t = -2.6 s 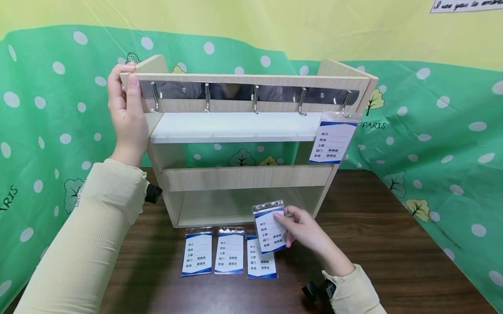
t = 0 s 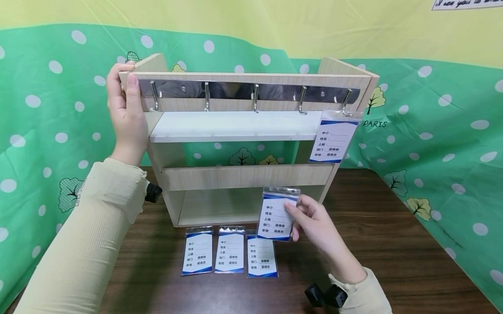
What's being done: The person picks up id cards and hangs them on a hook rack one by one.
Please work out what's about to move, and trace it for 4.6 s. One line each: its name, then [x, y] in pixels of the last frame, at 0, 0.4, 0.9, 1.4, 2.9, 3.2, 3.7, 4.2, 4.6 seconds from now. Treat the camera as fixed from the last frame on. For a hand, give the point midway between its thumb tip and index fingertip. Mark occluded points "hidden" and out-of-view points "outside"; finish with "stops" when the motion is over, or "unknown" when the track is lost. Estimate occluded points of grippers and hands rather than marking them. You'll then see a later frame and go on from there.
blue and white ID card: [277, 215] [280, 215] [279, 211] [273, 208] [277, 179] [285, 173] [298, 159] [303, 145] [308, 147]
right hand: [293, 206] [299, 206] [299, 202] [293, 197] [298, 159] [304, 149] [317, 131] [322, 113] [321, 111]

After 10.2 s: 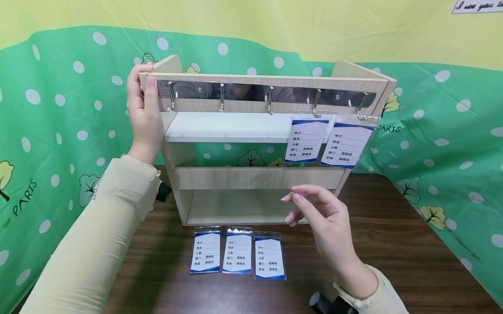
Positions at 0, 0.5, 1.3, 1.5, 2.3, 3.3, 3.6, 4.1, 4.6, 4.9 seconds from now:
right hand: [301, 194] [301, 196] [307, 197] [306, 199] [308, 201] [302, 209] [298, 211] [295, 214] [293, 218] [289, 222]

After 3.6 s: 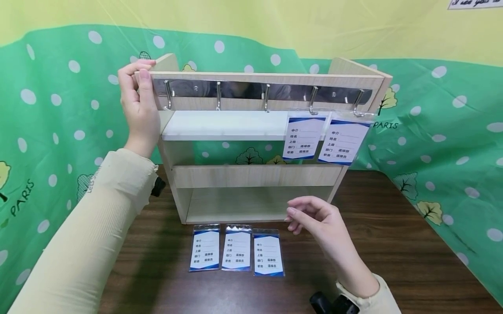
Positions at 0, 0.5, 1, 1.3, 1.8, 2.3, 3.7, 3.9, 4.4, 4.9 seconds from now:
right hand: [296, 209] [293, 211] [291, 216] [287, 219] [281, 225] [280, 225] [276, 234] [276, 236] [277, 240] [277, 243]

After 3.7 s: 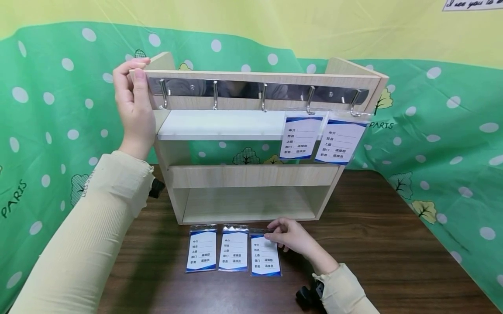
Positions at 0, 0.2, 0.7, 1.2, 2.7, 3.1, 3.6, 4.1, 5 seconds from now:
blue and white ID card: [266, 254] [266, 254] [266, 254] [265, 254] [265, 264] [264, 264] [265, 265] stops
right hand: [274, 234] [274, 236] [274, 239] [274, 242] [279, 249] [280, 250] [280, 252] [278, 251] [275, 256]

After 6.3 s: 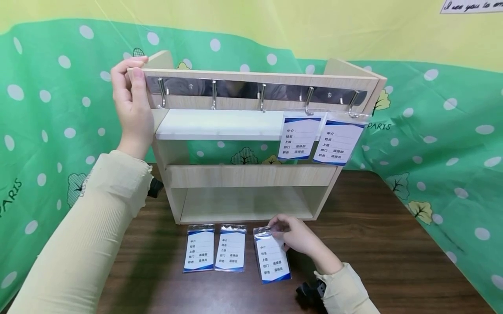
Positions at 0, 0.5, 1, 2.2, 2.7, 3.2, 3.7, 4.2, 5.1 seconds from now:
blue and white ID card: [271, 256] [270, 253] [268, 253] [264, 244] [262, 244] [261, 245] [260, 246] [255, 248] [255, 239]
right hand: [279, 232] [279, 229] [277, 228] [276, 227] [275, 228] [275, 228] [273, 229] [268, 231] [272, 225]

